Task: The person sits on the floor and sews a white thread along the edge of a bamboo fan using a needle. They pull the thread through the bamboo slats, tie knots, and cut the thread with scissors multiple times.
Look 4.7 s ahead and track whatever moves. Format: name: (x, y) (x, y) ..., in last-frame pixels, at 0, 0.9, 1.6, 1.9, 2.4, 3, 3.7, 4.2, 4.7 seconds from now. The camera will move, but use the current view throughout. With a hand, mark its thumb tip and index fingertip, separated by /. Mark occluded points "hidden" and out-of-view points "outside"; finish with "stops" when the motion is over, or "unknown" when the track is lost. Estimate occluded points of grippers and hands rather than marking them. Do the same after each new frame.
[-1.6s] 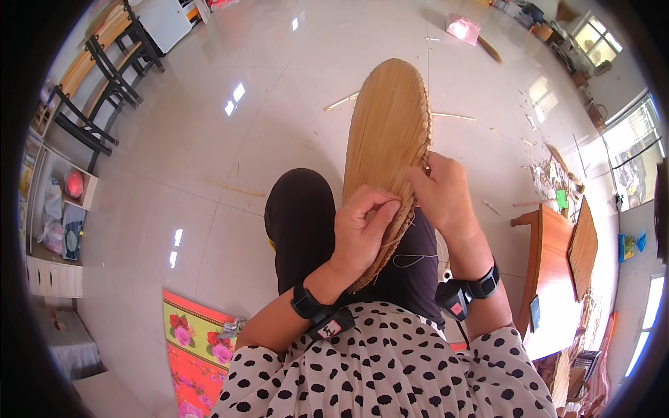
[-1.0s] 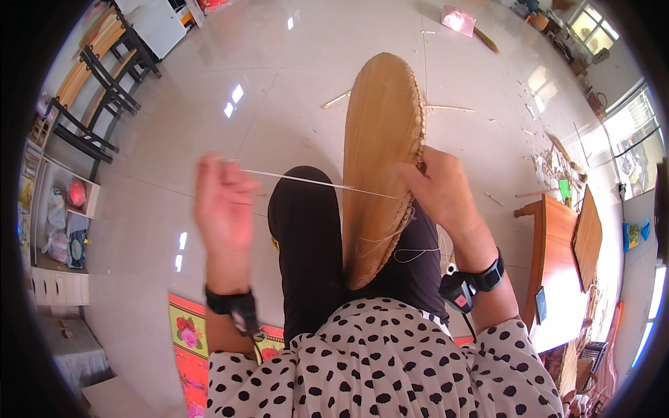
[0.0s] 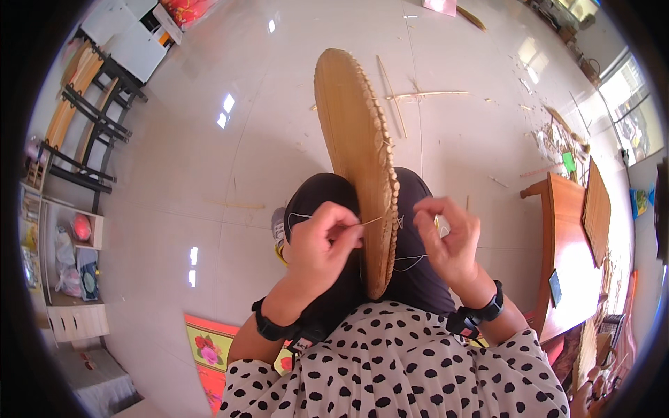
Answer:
round bamboo fan: (366, 167) (356, 167) (351, 156) (350, 157) (366, 157) (355, 162) (348, 158) (357, 161) (358, 158)
needle with white thread: (361, 224) (333, 226) (313, 221) (311, 227) (331, 206) (324, 225) (325, 230) (342, 225) (375, 215)
left hand: (356, 226)/(353, 225) (309, 229)/(308, 234) (271, 225)/(268, 238) (232, 206)/(251, 221) (259, 169)/(274, 169) (313, 249)/(309, 242) (358, 277)/(357, 274) (332, 243)/(326, 238) (364, 228)/(361, 222)
right hand: (420, 215)/(420, 209) (363, 259)/(382, 224) (356, 246)/(374, 214) (359, 242)/(378, 211) (378, 224)/(392, 212) (401, 220)/(414, 208) (377, 274)/(377, 267) (408, 231)/(419, 204) (398, 231)/(411, 199)

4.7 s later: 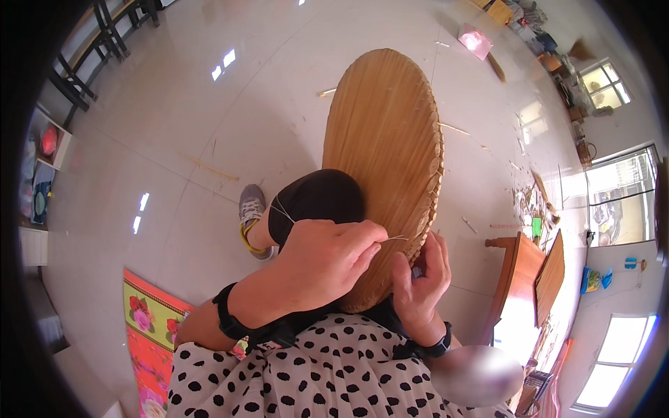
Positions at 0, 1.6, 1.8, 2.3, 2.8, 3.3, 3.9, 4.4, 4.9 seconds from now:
round bamboo fan: (387, 172) (385, 169) (386, 169) (388, 170) (389, 162) (361, 157) (367, 159) (379, 161) (382, 160)
needle with white thread: (392, 238) hidden (406, 240) (407, 240) (377, 239) (310, 254) (324, 250) (357, 238) (396, 233)
right hand: (395, 255)/(418, 228) (404, 258)/(423, 233) (403, 258)/(423, 234) (400, 259)/(420, 233) (372, 264)/(398, 226) (340, 276)/(367, 215) (349, 273)/(377, 213) (359, 271)/(380, 218) (401, 268)/(420, 217)

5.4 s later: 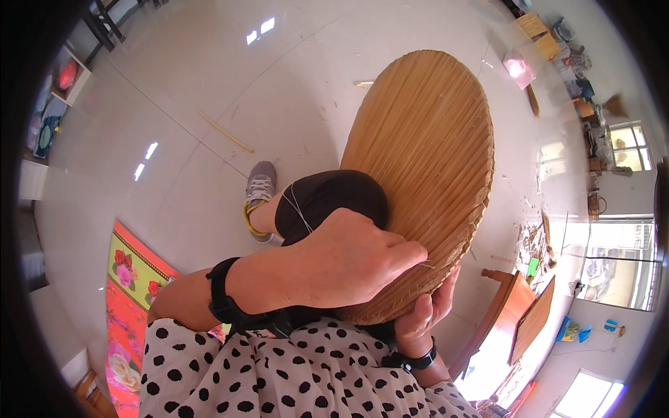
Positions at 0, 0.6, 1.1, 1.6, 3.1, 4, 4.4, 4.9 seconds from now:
needle with white thread: (426, 264) (427, 266) (425, 265) (423, 264) (347, 263) (345, 261) (346, 263) hidden
left hand: (390, 268)/(411, 257) (389, 269)/(411, 257) (393, 266)/(409, 258) (392, 263)/(408, 256) (358, 248)/(362, 244) (358, 245)/(358, 242) (360, 245)/(358, 244) (365, 244)/(364, 239)
right hand: (424, 297)/(445, 251) (424, 298)/(440, 252) (417, 299)/(445, 253) (413, 297)/(438, 250) (373, 292)/(420, 241) (369, 291)/(421, 239) (367, 291)/(415, 240) (365, 293)/(411, 240)

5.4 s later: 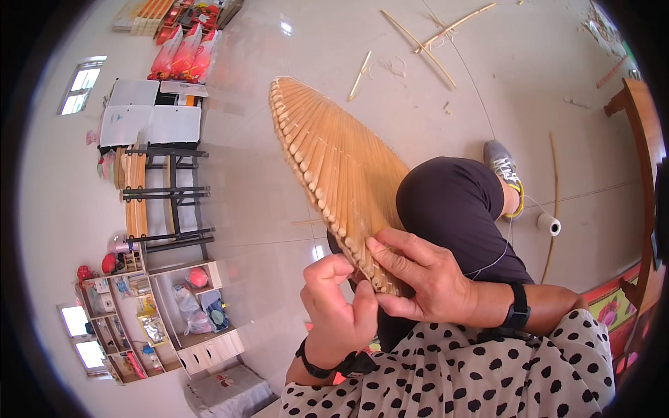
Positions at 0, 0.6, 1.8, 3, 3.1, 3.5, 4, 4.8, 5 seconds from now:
round bamboo fan: (345, 188) (371, 204) (325, 246) (312, 223) (314, 216) (331, 202) (344, 195) (347, 197) (343, 191)
needle with white thread: hidden (323, 283) hidden (336, 217) (333, 213) (281, 246) (246, 298) (335, 242) (325, 227)
left hand: (365, 277)/(345, 264) (415, 286)/(369, 245) (299, 232)/(298, 213) (347, 205)/(335, 203) (347, 201)/(337, 201) (293, 238)/(288, 243) (218, 291)/(223, 284) (378, 206)/(369, 200) (324, 219)/(325, 215)
right hand: (380, 295)/(372, 240) (398, 262)/(386, 222) (404, 251)/(384, 225) (351, 211)/(377, 205) (348, 198)/(379, 198) (355, 168)/(394, 178) (372, 160)/(407, 170) (403, 181)/(425, 191) (405, 181)/(426, 188)

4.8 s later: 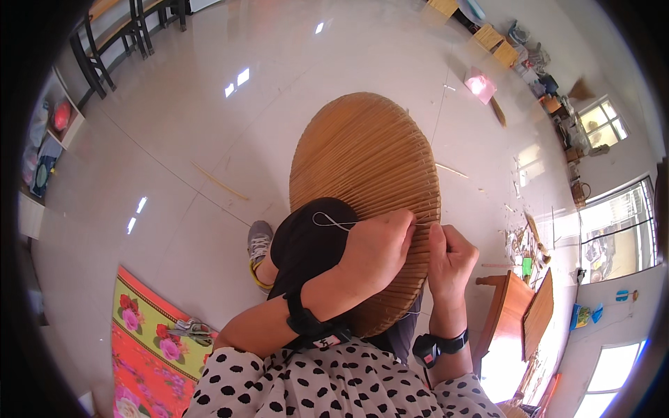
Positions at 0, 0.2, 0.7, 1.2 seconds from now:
needle with white thread: (340, 223) (412, 213) (349, 209) (258, 197)
left hand: (406, 225)/(407, 219) (400, 206)/(399, 204) (197, 149)/(204, 131) (188, 143)/(185, 142)

